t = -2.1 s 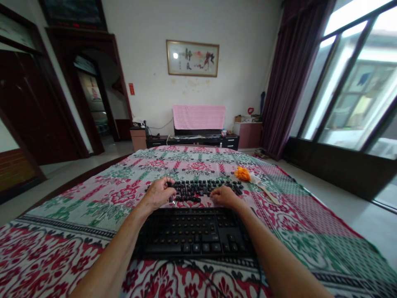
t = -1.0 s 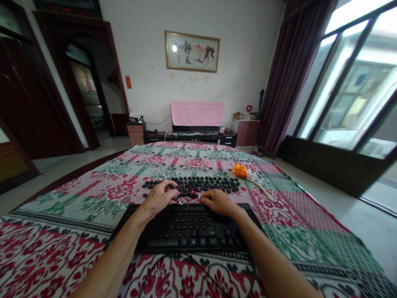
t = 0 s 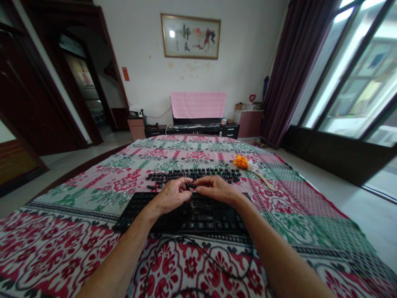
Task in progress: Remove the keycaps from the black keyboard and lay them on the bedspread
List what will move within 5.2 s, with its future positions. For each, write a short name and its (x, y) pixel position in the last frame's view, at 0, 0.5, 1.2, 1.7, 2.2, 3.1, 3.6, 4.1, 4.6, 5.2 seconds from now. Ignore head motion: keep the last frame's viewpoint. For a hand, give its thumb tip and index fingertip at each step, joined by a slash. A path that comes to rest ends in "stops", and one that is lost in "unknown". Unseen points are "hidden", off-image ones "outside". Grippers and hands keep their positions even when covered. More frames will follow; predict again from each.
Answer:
thin metal prying tool: (193, 191) (193, 207) (192, 201) (189, 205) hidden hidden hidden hidden hidden (190, 207)
left hand: (192, 194)/(194, 183) (191, 197)/(196, 183) (181, 196)/(185, 194) (181, 200)/(185, 198) (183, 201)/(187, 197) (185, 203)/(189, 194) (184, 202)/(189, 194) (188, 202)/(188, 197) (185, 202)/(187, 197) (184, 203)/(188, 195)
right hand: (198, 190)/(193, 188) (190, 202)/(191, 201) (196, 207)/(192, 207) (194, 211)/(188, 212) (187, 206)/(191, 214) (184, 206)/(190, 215) (183, 207)/(190, 215) (180, 204)/(189, 213) (183, 200)/(190, 211) (185, 197)/(192, 209)

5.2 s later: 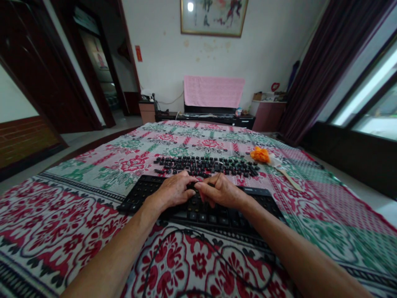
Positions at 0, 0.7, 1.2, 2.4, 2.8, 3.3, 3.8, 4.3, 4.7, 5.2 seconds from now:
thin metal prying tool: (202, 198) (211, 182) (209, 179) (234, 172) (231, 173) (231, 171) (220, 198) (219, 206) (220, 197) (221, 186)
black keycap: hidden (206, 186) (205, 185) (215, 172) (216, 175) (214, 171) hidden hidden hidden hidden
left hand: (193, 192)/(198, 184) (205, 197)/(207, 190) (205, 192)/(204, 192) (215, 174)/(216, 171) (217, 177)/(219, 175) (216, 174)/(218, 172) (202, 185)/(206, 185) (197, 186)/(202, 185) (200, 183)/(200, 185) (200, 183)/(201, 184)
right hand: (197, 185)/(203, 200) (211, 169)/(214, 185) (215, 167)/(216, 180) (231, 160)/(232, 171) (229, 162)/(230, 172) (230, 159)/(230, 170) (214, 174)/(218, 191) (217, 192)/(220, 207) (212, 188)/(216, 203) (212, 178)/(215, 196)

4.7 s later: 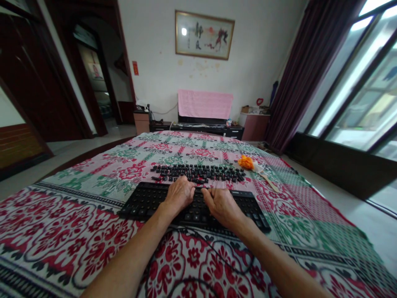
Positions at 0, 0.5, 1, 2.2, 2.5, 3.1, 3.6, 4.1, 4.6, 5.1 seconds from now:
thin metal prying tool: (211, 198) (211, 189) (214, 194) (212, 190) (210, 188) (223, 176) (227, 174) stops
black keycap: hidden hidden hidden (208, 196) (203, 192) (206, 178) (213, 180) stops
left hand: (193, 188)/(194, 190) (194, 188)/(195, 189) (193, 187)/(193, 189) (207, 199)/(208, 198) (202, 196)/(204, 196) (207, 180)/(208, 178) (212, 183)/(213, 183) (211, 183)/(212, 184) (210, 182)/(212, 183) (209, 187)/(210, 187)
right hand: (204, 191)/(207, 204) (204, 182)/(207, 198) (205, 188)/(206, 199) (216, 172)/(211, 188) (216, 177)/(214, 184) (224, 179)/(223, 177) (228, 178)/(225, 176) stops

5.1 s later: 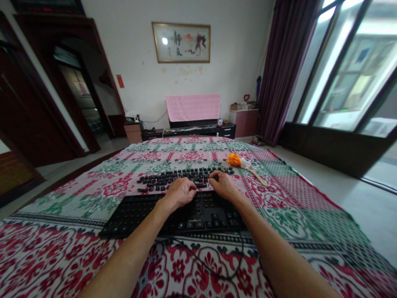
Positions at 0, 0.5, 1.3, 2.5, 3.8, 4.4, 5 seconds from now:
thin metal prying tool: (213, 176) hidden hidden (212, 204) (210, 209) (211, 207) (212, 206)
left hand: (195, 191)/(197, 191) (191, 198)/(194, 196) (187, 199)/(190, 199) (194, 200)/(198, 198) (193, 203)/(197, 199) (205, 215)/(200, 197) (207, 231)/(200, 196)
right hand: (213, 180)/(210, 179) (227, 177)/(226, 181) (232, 179)/(230, 180) (217, 204)/(214, 205) (212, 208)/(209, 209) (207, 200)/(210, 209) (214, 198)/(212, 205)

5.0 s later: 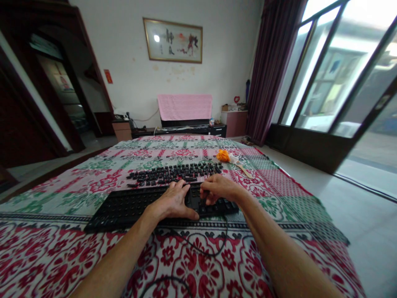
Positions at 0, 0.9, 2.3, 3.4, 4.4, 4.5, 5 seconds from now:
thin metal prying tool: (201, 196) (197, 194) (207, 178) (212, 172) stops
black keycap: hidden hidden (190, 194) (202, 173) stops
left hand: (196, 219)/(190, 188) (198, 219)/(195, 190) (189, 198)/(193, 196) (201, 176)/(202, 174) (202, 178)/(204, 179) stops
right hand: (202, 189)/(201, 195) (195, 189)/(200, 196) (206, 171)/(208, 179) (213, 166)/(215, 174) stops

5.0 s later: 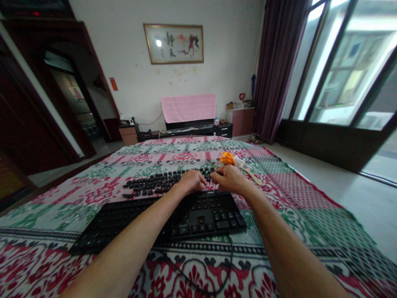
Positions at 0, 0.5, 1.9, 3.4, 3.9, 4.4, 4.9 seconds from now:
thin metal prying tool: (213, 182) (213, 182) (216, 200) hidden hidden hidden hidden
black keycap: hidden hidden hidden (215, 200) (218, 200) (218, 201) (209, 192)
left hand: (203, 187)/(206, 186) (201, 186)/(204, 185) (206, 218)/(205, 203) (227, 210)/(229, 209) (219, 214)/(223, 213) (225, 214)/(221, 218) (216, 203)/(213, 208)
right hand: (213, 175)/(216, 184) (212, 175)/(215, 184) (213, 187)/(218, 199) (219, 204)/(217, 209) (223, 186)/(215, 185) (217, 190)/(210, 191) (215, 191)/(209, 191)

